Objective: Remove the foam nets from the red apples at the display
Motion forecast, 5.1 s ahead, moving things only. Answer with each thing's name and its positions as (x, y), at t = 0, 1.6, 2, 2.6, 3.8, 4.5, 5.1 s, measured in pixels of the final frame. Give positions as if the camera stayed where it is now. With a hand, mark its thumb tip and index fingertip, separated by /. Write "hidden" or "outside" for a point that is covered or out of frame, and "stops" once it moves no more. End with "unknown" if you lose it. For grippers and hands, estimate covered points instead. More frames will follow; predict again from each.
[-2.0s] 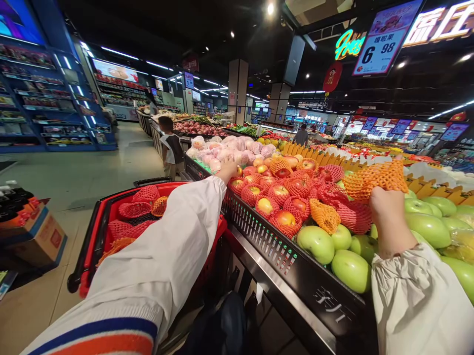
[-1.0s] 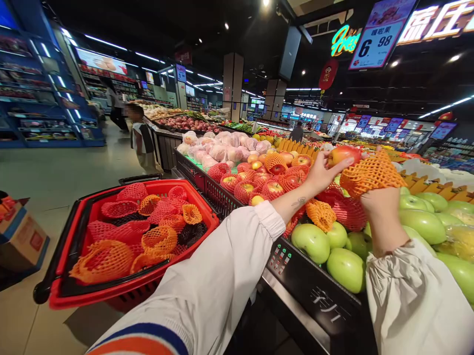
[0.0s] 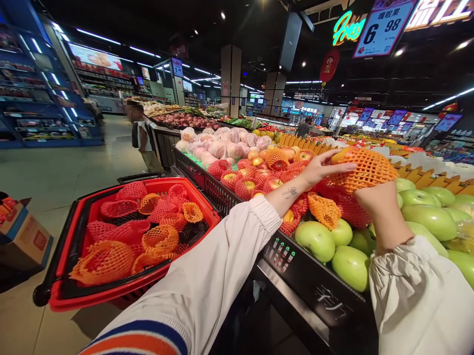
red apple: (348, 164) (340, 165) (345, 165) (341, 161) (357, 166) (355, 171) (349, 166)
orange foam net: (363, 170) (346, 166) (347, 166) (343, 161) (360, 166) (357, 171) (351, 166)
right hand: (342, 172)/(341, 159) (354, 173)/(368, 155) (360, 181)/(365, 164) (351, 174)/(355, 150) (357, 160)/(377, 168) (366, 161)/(359, 165) (370, 169)/(359, 166)

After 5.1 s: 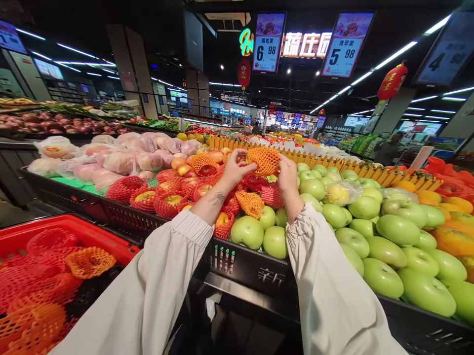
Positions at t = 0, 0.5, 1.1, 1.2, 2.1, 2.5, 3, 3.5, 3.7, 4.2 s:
red apple: (261, 161) (262, 161) (263, 161) (264, 160) (267, 163) (270, 159) (265, 160) (257, 163) (250, 158) (242, 156)
orange foam net: (263, 161) (263, 161) (265, 161) (265, 160) (268, 163) (270, 159) (265, 160) (257, 163) (250, 157) (243, 155)
left hand: (258, 165)/(247, 155) (257, 165)/(250, 154) (257, 165)/(251, 156) (257, 164)/(251, 155) (261, 163)/(255, 159) (261, 163)/(254, 164) (264, 178)/(258, 160) (264, 177)/(259, 156) (261, 168)/(253, 152) (253, 158)/(234, 152)

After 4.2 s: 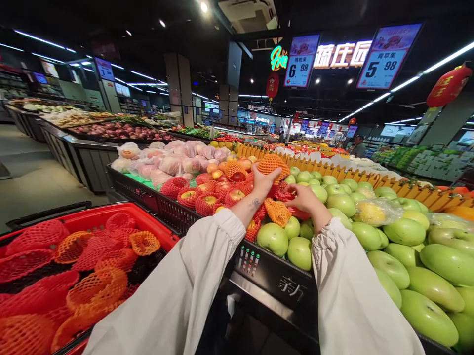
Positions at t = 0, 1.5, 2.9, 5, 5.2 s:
red apple: (271, 167) (191, 171) hidden (192, 181) (192, 181)
orange foam net: (273, 166) (191, 171) hidden (192, 181) (192, 181)
yellow-red apple: hidden hidden (203, 151) (279, 170) (276, 168)
red foam net: (284, 192) (291, 179) stops
left hand: (282, 169)/(264, 162) (192, 182)/(192, 168) (208, 162)/(201, 143) (275, 159)/(280, 162) (273, 158)/(278, 162)
right hand: (283, 205)/(285, 194) (297, 182)/(296, 177) (298, 181)/(298, 172) (287, 179)/(292, 178) (288, 177)/(291, 182)

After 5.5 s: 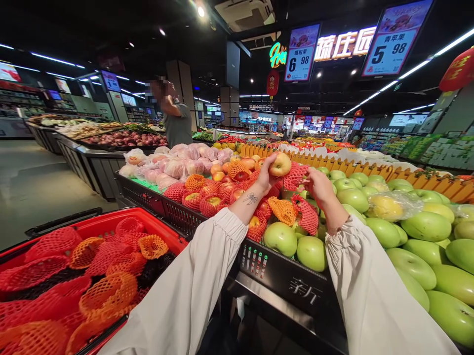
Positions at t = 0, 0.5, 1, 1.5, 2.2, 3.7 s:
yellow-red apple: (279, 165) (276, 162) (282, 167) (289, 173) (287, 171) hidden
red foam net: (295, 177) (294, 173) (303, 170) (306, 170) (305, 170) (299, 170)
left hand: (275, 153)/(280, 155) (271, 150)/(277, 154) (273, 149)/(292, 156) (283, 157)/(289, 163) (281, 156)/(287, 162) unknown
right hand: (299, 174)/(298, 177) (292, 173)/(296, 180) (303, 165)/(305, 170) (308, 163)/(312, 173) (303, 168)/(311, 170) (296, 167)/(300, 172)

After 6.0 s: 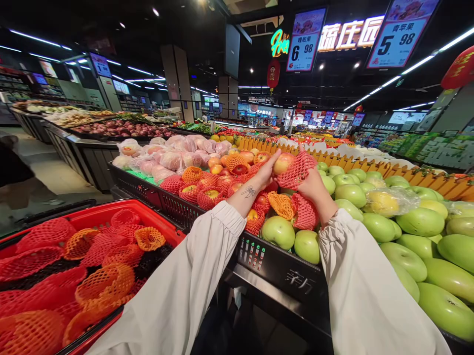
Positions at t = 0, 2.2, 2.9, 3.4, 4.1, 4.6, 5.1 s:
yellow-red apple: (285, 166) (279, 159) (290, 169) (238, 137) (199, 165) hidden hidden
red foam net: (298, 171) (280, 159) (290, 169) (239, 136) (200, 166) hidden hidden
left hand: (284, 148)/(293, 160) (278, 150)/(284, 153) (295, 163)/(287, 157) (258, 142)/(236, 128) (207, 173)/(205, 159) (212, 178)/(209, 164) (221, 173)/(222, 164)
right hand: (278, 179)/(284, 162) (289, 180)/(293, 157) (282, 180)/(292, 159) (290, 171)/(308, 155) (295, 172)/(306, 159) stops

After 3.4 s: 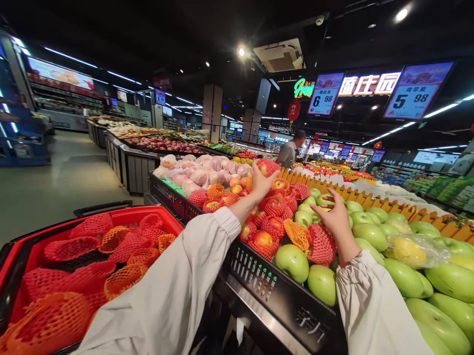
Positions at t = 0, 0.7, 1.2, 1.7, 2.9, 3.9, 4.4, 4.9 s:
yellow-red apple: (266, 170) (224, 185) hidden hidden (230, 188) stops
red foam net: (267, 169) (224, 186) hidden hidden (230, 188) stops
red-orange apple: (236, 189) (236, 189) (236, 189) (239, 188) (259, 162) (294, 183) (319, 207) (317, 211)
red foam net: (321, 245) (321, 245) (321, 245) (321, 245) (321, 245) (324, 250) (329, 224) (330, 223)
left hand: (279, 172)/(262, 158) (228, 191)/(228, 179) (231, 197)/(230, 183) (240, 193)/(241, 185) (260, 162)/(250, 157) (301, 179)/(298, 179) (322, 198)/(326, 199) (319, 210)/(334, 206)
right hand: (307, 202)/(325, 188) (312, 203)/(323, 192) (312, 204)/(321, 192) (312, 204)/(320, 193) (311, 205)/(302, 216) (296, 214)/(309, 228) (378, 195)/(345, 207) (383, 203)/(349, 197)

